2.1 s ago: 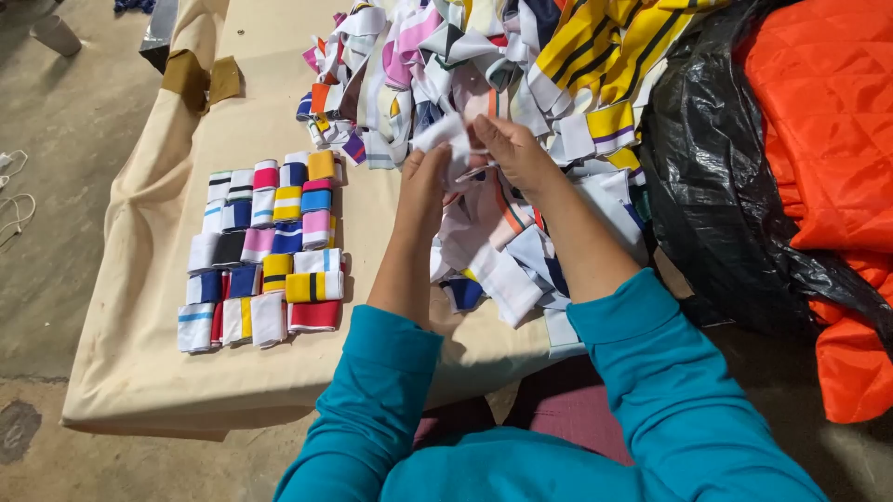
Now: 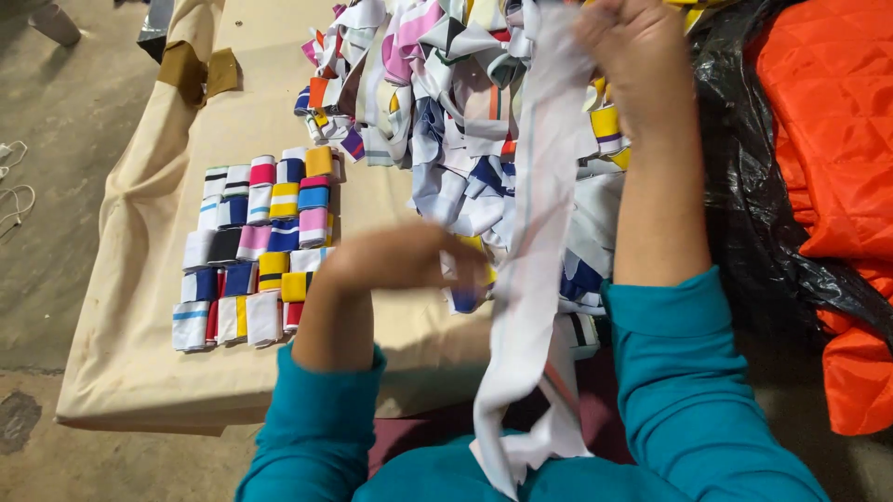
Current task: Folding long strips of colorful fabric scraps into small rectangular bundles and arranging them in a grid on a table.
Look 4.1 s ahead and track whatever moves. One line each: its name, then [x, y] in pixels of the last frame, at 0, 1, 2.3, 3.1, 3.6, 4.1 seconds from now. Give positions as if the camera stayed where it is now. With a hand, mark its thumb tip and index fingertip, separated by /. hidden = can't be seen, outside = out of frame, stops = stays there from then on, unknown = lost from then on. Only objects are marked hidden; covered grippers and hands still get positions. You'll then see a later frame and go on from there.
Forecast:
white fabric strip with orange and dark green stripes: [539, 237] [512, 244] [515, 240] [511, 250] [508, 247] [507, 243]
left hand: [477, 275]/[479, 262] [461, 149]/[480, 140] [482, 159]/[487, 157] [458, 152]/[481, 157] [470, 162]/[471, 127] [480, 159]/[487, 158]
right hand: [554, 27]/[559, 33] [488, 145]/[479, 137] [480, 126]/[490, 134] [499, 165]/[485, 153] [493, 128]/[487, 137] [480, 127]/[485, 128]

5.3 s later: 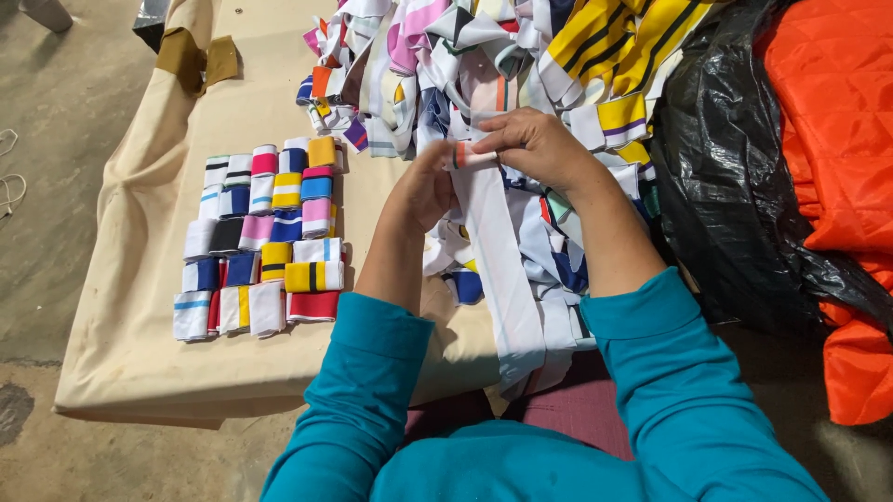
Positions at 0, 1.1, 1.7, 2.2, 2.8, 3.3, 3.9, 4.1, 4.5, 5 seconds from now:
left hand: [458, 156]/[474, 157] [482, 149]/[485, 157] [467, 151]/[476, 153] [477, 157]/[481, 153] [489, 163]/[493, 158] [466, 153]/[477, 154] [478, 164]/[483, 142] [479, 168]/[479, 131] [493, 170]/[497, 164] [470, 154]/[478, 163]
right hand: [497, 159]/[475, 145] [486, 123]/[484, 122] [493, 149]/[481, 136] [497, 120]/[483, 111] [485, 131]/[492, 126] [494, 148]/[480, 137] [495, 116]/[488, 118] [489, 145]/[493, 145] [493, 131]/[497, 116] [492, 132]/[486, 123]

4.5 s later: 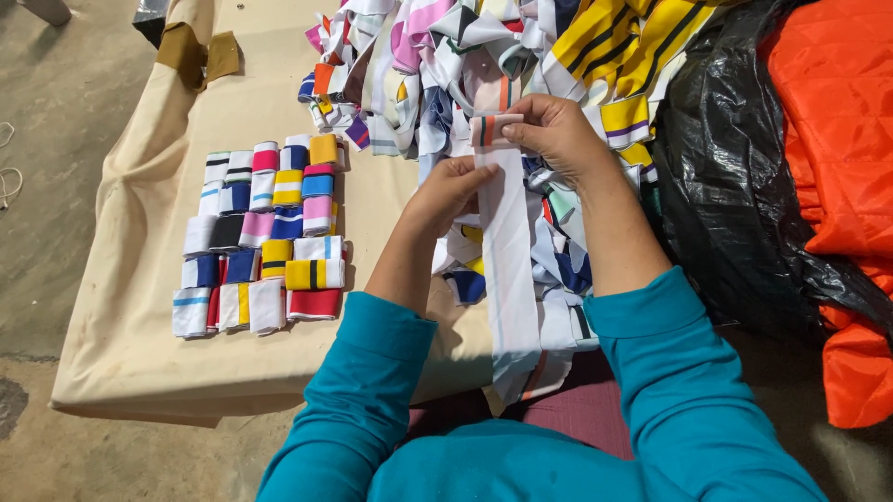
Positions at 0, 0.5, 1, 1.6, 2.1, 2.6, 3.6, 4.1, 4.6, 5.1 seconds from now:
left hand: [497, 170]/[501, 164] [473, 154]/[482, 162] [462, 156]/[483, 154] [487, 166]/[487, 152] [469, 158]/[479, 158] [477, 154]/[485, 153] [479, 154]/[482, 158] [472, 148]/[481, 149] [484, 152]/[486, 137] [483, 161]/[486, 162]
right hand: [497, 131]/[501, 116] [496, 132]/[490, 122] [503, 157]/[480, 147] [487, 146]/[492, 141] [496, 138]/[486, 121] [508, 138]/[482, 124] [495, 132]/[491, 119] [514, 142]/[481, 131] [484, 139]/[488, 131] [487, 134]/[494, 121]

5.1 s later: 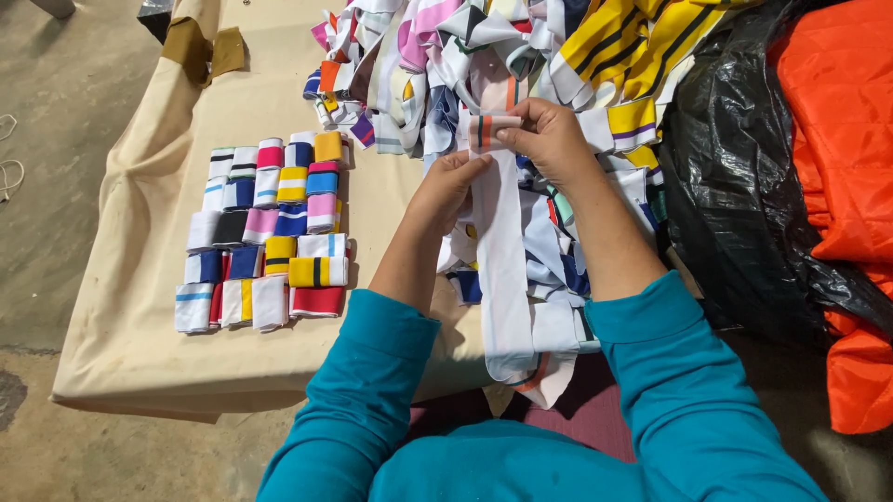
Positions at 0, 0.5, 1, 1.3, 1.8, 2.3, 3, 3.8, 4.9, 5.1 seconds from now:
white fabric strip with orange and dark green stripes: [500, 234] [493, 240] [495, 240] [494, 240] [499, 234] [495, 240] [496, 232] [493, 237] [495, 158] [503, 179]
left hand: [489, 161]/[492, 162] [461, 150]/[483, 152] [482, 160]/[488, 148] [485, 157]/[478, 122] [482, 159]/[490, 162] [483, 154]/[486, 154] [493, 165]/[495, 159] [483, 155]/[487, 149] [469, 238]/[505, 240] [487, 167]/[480, 198]
right hand: [494, 134]/[502, 121] [495, 160]/[482, 141] [500, 132]/[493, 123] [488, 155]/[495, 149] [497, 135]/[498, 122] [516, 140]/[486, 128] [491, 130]/[496, 124] [514, 137]/[488, 123] [555, 79]/[552, 71] [551, 92]/[547, 88]

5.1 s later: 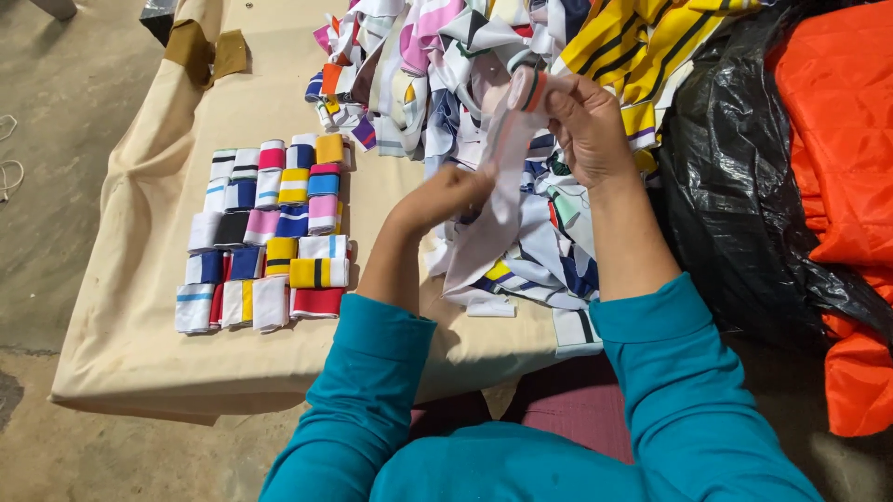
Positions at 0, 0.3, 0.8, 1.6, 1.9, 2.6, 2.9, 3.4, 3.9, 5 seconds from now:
white fabric strip with orange and dark green stripes: [502, 181] [498, 182] [494, 183] [492, 193] [495, 187] [487, 193] [491, 193] [487, 186] [484, 182] [478, 185]
left hand: [487, 169]/[480, 200] [496, 154]/[497, 126] [486, 160]/[491, 163] [484, 155]/[488, 150] [488, 165]/[492, 168] [476, 148]/[483, 155] [488, 155]/[492, 157] [473, 154]/[483, 154] [485, 149]/[493, 137] [476, 137]/[486, 141]
right hand: [550, 95]/[546, 91] [515, 116]/[507, 99] [498, 123]/[499, 106] [486, 141]/[486, 119] [497, 131]/[501, 117] [506, 130]/[486, 115] [490, 147]/[493, 129] [502, 140]/[491, 122] [496, 135]/[491, 109] [509, 139]/[485, 127]

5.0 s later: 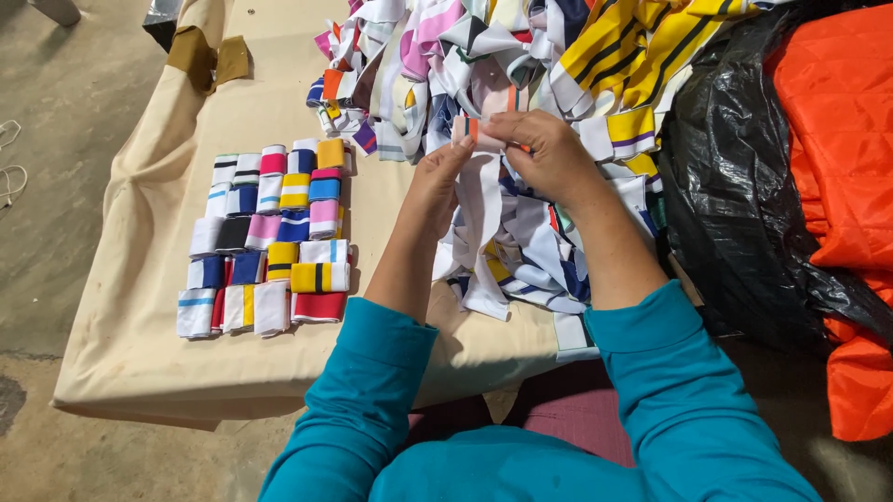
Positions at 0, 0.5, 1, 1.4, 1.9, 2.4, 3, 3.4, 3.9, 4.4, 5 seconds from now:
left hand: [476, 140]/[486, 145] [486, 152]/[489, 154] [481, 159]/[490, 159] [477, 153]/[484, 157] [482, 150]/[486, 153] [470, 160]/[477, 160] [485, 157]/[488, 150] [489, 167]/[494, 155] [506, 172]/[512, 177] [489, 165]/[496, 166] [482, 142]/[488, 149]
right hand: [509, 143]/[485, 131] [492, 146]/[493, 132] [495, 140]/[497, 132] [486, 151]/[485, 141] [493, 136]/[490, 129] [493, 147]/[489, 128] [485, 145]/[487, 122] [496, 132]/[504, 115] [504, 125]/[514, 110] [496, 135]/[498, 120] [490, 135]/[490, 111]

